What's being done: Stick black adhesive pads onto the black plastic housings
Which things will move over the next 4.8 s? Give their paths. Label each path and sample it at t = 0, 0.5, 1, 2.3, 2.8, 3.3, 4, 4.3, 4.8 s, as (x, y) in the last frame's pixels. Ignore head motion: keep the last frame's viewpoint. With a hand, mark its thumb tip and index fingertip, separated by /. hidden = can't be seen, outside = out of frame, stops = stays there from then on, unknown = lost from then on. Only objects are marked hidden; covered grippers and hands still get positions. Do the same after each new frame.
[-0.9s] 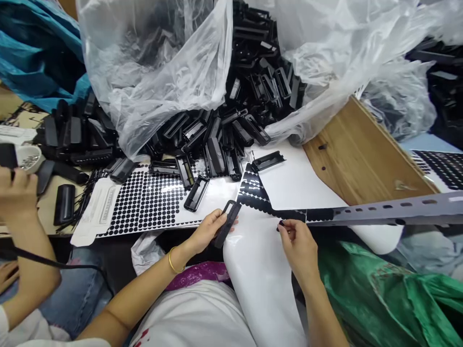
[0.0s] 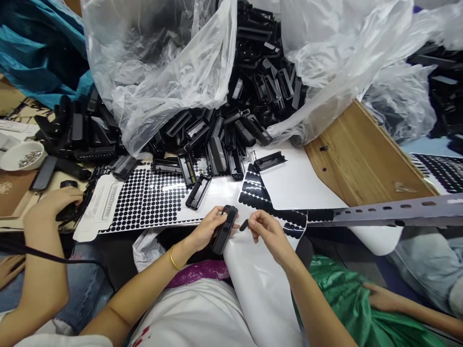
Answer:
black plastic housing: (225, 229) (211, 234) (210, 233) hidden hidden hidden hidden hidden hidden
black plastic housing: (198, 192) (198, 192) (198, 192) (172, 192) (184, 203) (194, 207) (231, 222) (228, 222) (222, 233)
oval black adhesive pad: (244, 226) (220, 215) (218, 215) hidden hidden hidden hidden hidden hidden
oval black adhesive pad: hidden hidden hidden hidden hidden hidden (289, 229) (282, 230) (234, 219)
left hand: (230, 213)/(230, 213) (216, 215)/(219, 211) (215, 213)/(219, 210) (169, 188)/(169, 199) (183, 196)/(186, 199) (192, 200)/(196, 203) (232, 214)/(230, 222) (230, 212)/(230, 219) (226, 219)/(228, 211)
right hand: (249, 217)/(252, 224) (222, 213)/(225, 218) (220, 211)/(223, 217) (190, 194)/(188, 192) (193, 197)/(194, 201) (200, 203)/(201, 208) (288, 225)/(291, 224) (284, 225)/(285, 230) (236, 214)/(240, 221)

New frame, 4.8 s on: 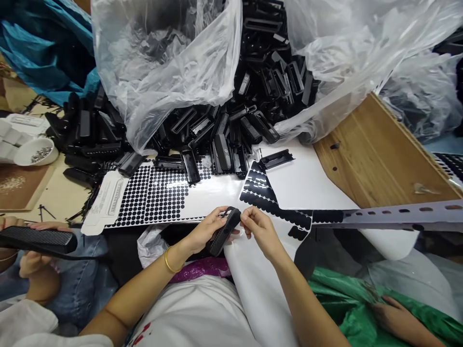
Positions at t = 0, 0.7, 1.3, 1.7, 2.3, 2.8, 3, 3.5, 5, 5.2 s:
black plastic housing: (225, 231) (218, 232) (207, 224) hidden hidden hidden hidden hidden hidden hidden
black plastic housing: (190, 166) (190, 166) (190, 166) (188, 162) (179, 183) (202, 195) (206, 197) (221, 206) (234, 212) (234, 213)
oval black adhesive pad: (237, 218) (227, 215) hidden hidden hidden hidden hidden hidden hidden hidden
left hand: (230, 217)/(232, 210) (224, 216)/(226, 210) (217, 226)/(217, 215) (195, 168)/(191, 166) (179, 182)/(180, 186) (200, 193)/(203, 197) (205, 194)/(207, 197) (221, 203)/(222, 205) (233, 209)/(234, 213) (233, 210)/(235, 213)
right hand: (239, 213)/(243, 220) (231, 211)/(234, 218) (224, 208)/(226, 208) (201, 194)/(199, 194) (195, 183)/(195, 185) (206, 191)/(210, 196) (210, 194)/(213, 198) (225, 202)/(231, 206) (237, 212)/(246, 216) (236, 212)/(245, 218)

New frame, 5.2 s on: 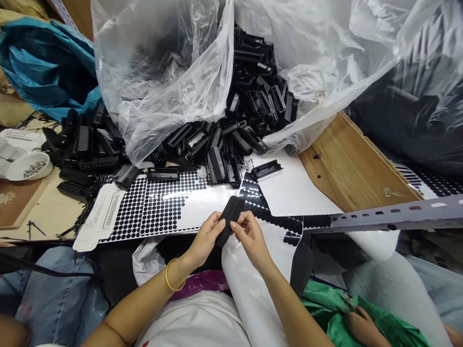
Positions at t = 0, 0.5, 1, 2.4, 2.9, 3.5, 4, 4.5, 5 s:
black plastic housing: (229, 221) (229, 222) (231, 221) (241, 221) (238, 219) (252, 222) (227, 215) stops
oval black adhesive pad: hidden hidden hidden (283, 241) (282, 241) (275, 242) (235, 223) stops
left hand: (229, 218)/(230, 221) (229, 219)/(230, 222) (232, 219)/(232, 222) (242, 219)/(239, 223) (239, 218)/(239, 221) (253, 219)/(249, 223) (226, 221)/(228, 209) stops
right hand: (231, 220)/(240, 225) (230, 219)/(239, 223) (232, 218)/(240, 224) (286, 236)/(288, 242) (287, 238)/(284, 241) (279, 238)/(281, 242) (238, 216)/(242, 219) (238, 216)/(243, 218) (234, 218)/(239, 219)

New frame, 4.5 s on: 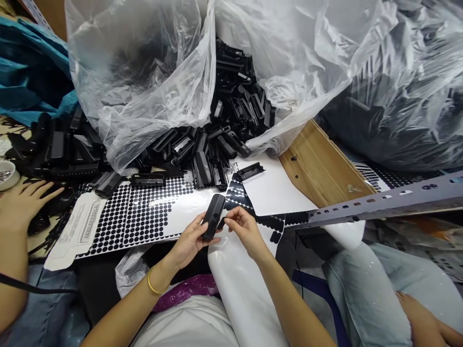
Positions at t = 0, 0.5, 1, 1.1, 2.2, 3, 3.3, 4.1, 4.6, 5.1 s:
oval black adhesive pad: (221, 224) (219, 224) (219, 227) (219, 227) (215, 228) (214, 229) (214, 229) (212, 230) (213, 230) (215, 226)
right hand: (224, 217)/(228, 219) (220, 219)/(225, 220) (221, 219)/(226, 221) (221, 220)/(225, 221) (217, 222)/(222, 223) (215, 222)/(220, 223) (215, 222)/(221, 223) (215, 222)/(220, 223) (214, 222)/(219, 223) (217, 218)/(220, 220)

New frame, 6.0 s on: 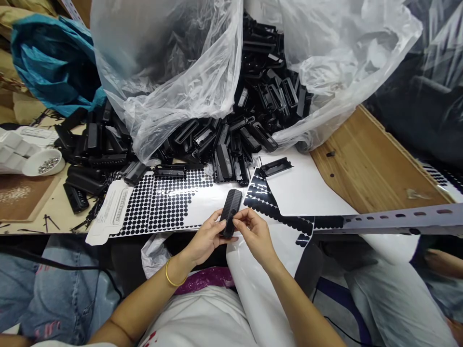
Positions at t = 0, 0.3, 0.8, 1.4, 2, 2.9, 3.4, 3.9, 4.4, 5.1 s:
black plastic housing: (230, 213) (229, 213) (227, 212) (215, 243) hidden hidden hidden hidden hidden hidden
black plastic housing: (169, 172) (169, 172) (169, 172) (169, 172) (175, 169) (200, 207) (209, 210) (228, 218) (247, 223) (251, 220)
left hand: (229, 220)/(232, 210) (229, 220)/(231, 210) (233, 226)/(232, 209) (205, 234)/(211, 229) (175, 176)/(176, 170) (200, 198)/(202, 203) (210, 201)/(211, 204) (233, 211)/(231, 214) (258, 224)/(252, 216) (257, 218)/(253, 214)
right hand: (234, 218)/(234, 221) (233, 219)/(234, 222) (232, 219)/(232, 222) (228, 210)/(228, 213) (192, 199)/(191, 199) (206, 202)/(208, 207) (213, 207)/(215, 211) (229, 218)/(241, 222) (307, 245)/(312, 239) (299, 245)/(293, 249)

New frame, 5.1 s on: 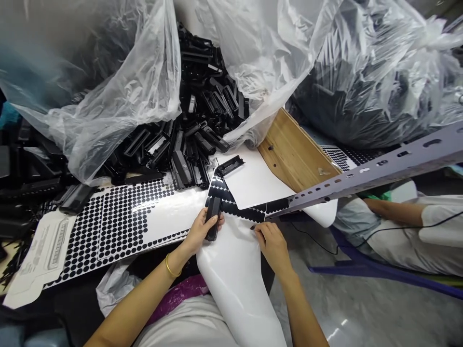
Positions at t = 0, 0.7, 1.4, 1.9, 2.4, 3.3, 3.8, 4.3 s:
black plastic housing: (213, 218) (207, 220) (193, 223) (189, 223) (189, 224) (187, 222) (175, 232) hidden
oval black adhesive pad: (253, 227) (251, 225) (198, 233) (195, 235) (196, 235) hidden hidden hidden
left hand: (217, 215)/(215, 212) (211, 223)/(209, 208) (196, 227)/(197, 208) (194, 227)/(196, 208) (197, 237)/(196, 208) (196, 238)/(193, 204) (180, 253)/(184, 215) (142, 179)/(147, 171)
right hand: (256, 229)/(253, 234) (250, 217)/(258, 218) (198, 224)/(207, 223) (195, 224)/(207, 223) (195, 225)/(207, 223) (195, 226)/(203, 227) (193, 226)/(197, 216) (174, 200)/(171, 199)

